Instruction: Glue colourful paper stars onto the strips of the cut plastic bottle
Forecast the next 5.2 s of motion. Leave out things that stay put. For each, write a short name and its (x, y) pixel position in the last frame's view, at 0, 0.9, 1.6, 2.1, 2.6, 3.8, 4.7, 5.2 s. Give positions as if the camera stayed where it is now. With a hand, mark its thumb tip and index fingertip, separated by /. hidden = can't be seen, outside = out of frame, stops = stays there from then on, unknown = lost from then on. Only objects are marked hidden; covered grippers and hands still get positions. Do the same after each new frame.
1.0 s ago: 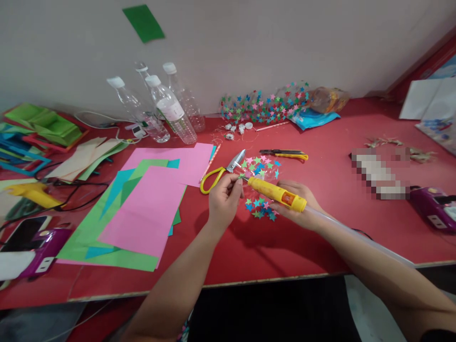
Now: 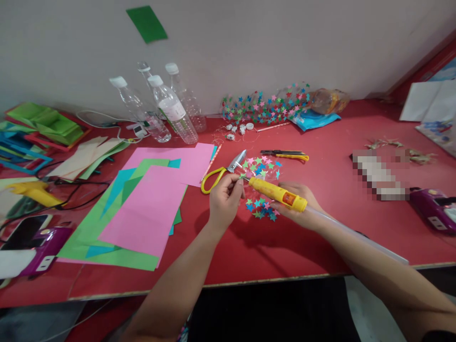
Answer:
yellow hot glue gun: (279, 195) (282, 195) (295, 182) stops
green paper star: (242, 177) hidden (244, 181) (262, 195) (261, 194) (258, 187) stops
left hand: (242, 180)/(243, 187) (244, 184)/(247, 185) (243, 182)/(243, 188) (261, 196)/(259, 201) (262, 195)/(259, 203) (256, 191)/(258, 186) (256, 188)/(259, 189) (256, 185)/(256, 189)
right hand: (269, 202)/(283, 207) (271, 201)/(284, 203) (311, 186)/(303, 179) (267, 204)/(263, 204) (268, 201)/(266, 202) (263, 185)/(263, 184) (263, 185)/(263, 184) (260, 188)/(260, 185)

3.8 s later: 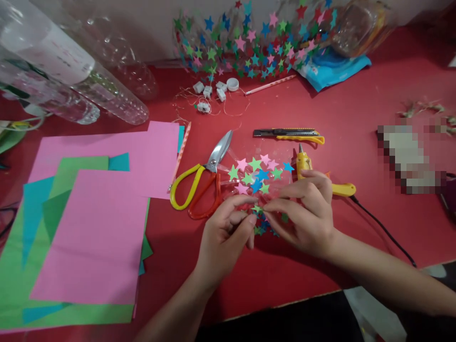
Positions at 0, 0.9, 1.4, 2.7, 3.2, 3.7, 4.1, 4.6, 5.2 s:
cut plastic bottle top with star-tipped strips: (259, 181) (260, 178) (260, 180) (263, 183) (263, 187) (265, 193) (263, 192) (261, 189) (261, 189)
green paper star: (257, 209) (258, 209) (255, 207) (263, 190) hidden hidden hidden hidden hidden
left hand: (255, 214)/(257, 203) (255, 211)/(259, 209) (254, 206)/(254, 209) (249, 197)/(245, 199) (245, 194)/(243, 196) (242, 198)/(245, 188) (229, 198)/(234, 194) (197, 196)/(204, 213) (197, 190)/(206, 217)
right hand: (266, 206)/(267, 208) (266, 208)/(266, 207) (261, 211)/(262, 211) (295, 191)/(290, 191) (296, 192)/(291, 193) (302, 196)/(297, 198) (300, 198)/(293, 198) (300, 194)/(294, 193) (321, 169)/(312, 167)

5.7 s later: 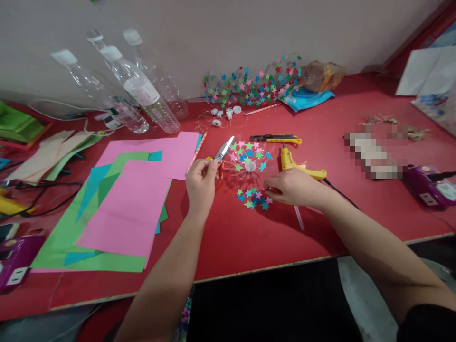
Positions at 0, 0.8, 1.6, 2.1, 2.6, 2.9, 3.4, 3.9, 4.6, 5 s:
green paper star: hidden hidden (242, 211) (242, 211) (247, 211) (244, 210) (243, 209) (258, 180) (255, 186) (227, 170)
light blue paper star: hidden (249, 205) (231, 231) stops
left hand: (217, 161)/(216, 171) (214, 158)/(219, 176) (218, 160)/(218, 174) (218, 161)/(218, 173) (218, 167)/(210, 161) (220, 167)/(212, 162) (220, 167)/(214, 163) (247, 184)/(248, 195) (252, 189)/(251, 193) (229, 172)/(224, 181)
right hand: (269, 190)/(272, 194) (258, 202)/(260, 202) (247, 210)/(251, 208) (250, 207)/(253, 210) (252, 210)/(254, 205) (252, 207)/(255, 210) (253, 209)/(256, 212) (267, 185)/(262, 182) (260, 191)/(255, 182) (302, 165)/(304, 161)

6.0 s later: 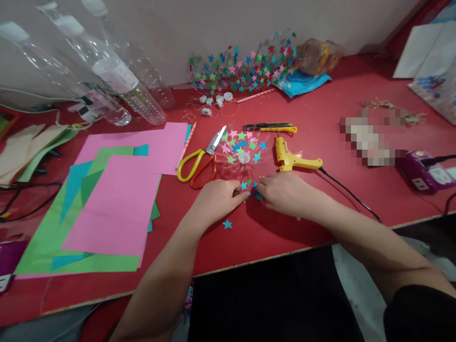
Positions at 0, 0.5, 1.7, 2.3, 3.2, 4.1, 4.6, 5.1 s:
yellow hot glue gun: (287, 158) (287, 158) (289, 153) (268, 175) (268, 175) (268, 175) (286, 146) (285, 154)
light blue paper star: (249, 188) (255, 188) (222, 161) (220, 161) (222, 161) (222, 161) (222, 161) (233, 167)
left hand: (248, 192)/(236, 201) (256, 187)/(244, 205) (222, 164)/(223, 170) (220, 166)/(222, 175) (221, 167)/(222, 176) (220, 167)/(224, 173) (219, 166)/(222, 174) (230, 170)/(233, 179)
right hand: (265, 195)/(264, 195) (262, 186)/(266, 190) (273, 165)/(277, 158) (254, 189)/(259, 188) (252, 189)/(262, 190) (253, 187)/(259, 186) (276, 159)/(282, 151) (303, 160)/(291, 156)

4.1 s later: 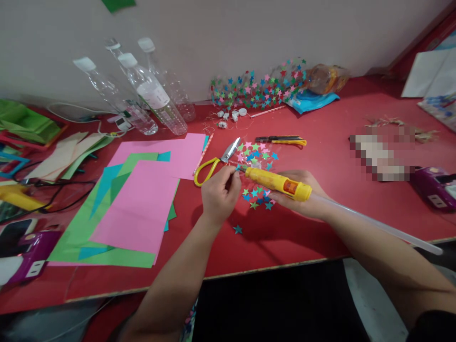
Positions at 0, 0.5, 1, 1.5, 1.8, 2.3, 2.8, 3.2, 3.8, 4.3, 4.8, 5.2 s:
yellow hot glue gun: (279, 183) (297, 157) (294, 165) stops
light blue paper star: (237, 168) (238, 168) (248, 174) (256, 183) (259, 186) (255, 162) (256, 164) (261, 171) stops
left hand: (236, 174)/(239, 180) (235, 172)/(237, 180) (245, 177)/(248, 185) (255, 184)/(253, 193) (259, 186)/(255, 196) (260, 182)/(260, 166) (262, 185)/(255, 166) (266, 195)/(254, 170) (265, 189)/(260, 172) (264, 187)/(262, 174) (263, 188)/(261, 177) (261, 180)/(262, 178)
right hand: (266, 193)/(271, 193) (288, 168)/(293, 161) (312, 171)/(301, 167) (268, 188)/(263, 190) (267, 191)/(261, 191) (268, 164)/(269, 167) (264, 167)/(265, 170) (265, 170)/(265, 170) (266, 172)/(266, 171) stops

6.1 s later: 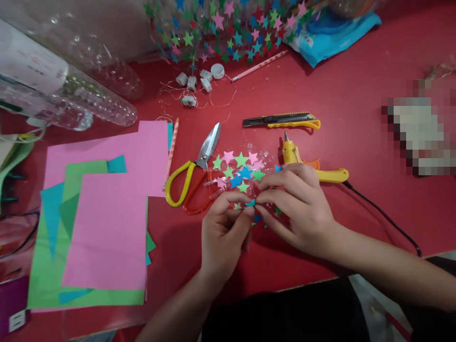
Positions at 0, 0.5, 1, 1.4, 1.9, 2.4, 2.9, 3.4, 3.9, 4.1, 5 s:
cut plastic bottle top with star-tipped strips: (243, 176) (243, 182) (252, 183) (256, 185) (260, 188) (253, 177) (254, 173) (254, 172) (256, 172) (256, 173) (246, 166)
light blue paper star: (252, 203) (245, 196) hidden hidden hidden hidden hidden hidden hidden hidden hidden
left hand: (254, 204)/(250, 206) (247, 198)/(244, 198) (247, 188)/(243, 187) (246, 190)/(240, 190) (226, 190)/(230, 179) (228, 189)/(232, 181) (238, 182)/(238, 185) (234, 187)/(227, 173) (227, 189)/(225, 184) (217, 182)/(213, 192) (239, 164)/(217, 141)
right hand: (261, 205)/(258, 205) (277, 192)/(274, 192) (293, 179)/(288, 180) (292, 182)/(287, 183) (277, 199)/(267, 189) (258, 202)/(245, 190) (263, 195)/(250, 187) (264, 193)/(252, 188) (266, 193)/(253, 187) (268, 193)/(255, 189) (247, 216)/(244, 192)

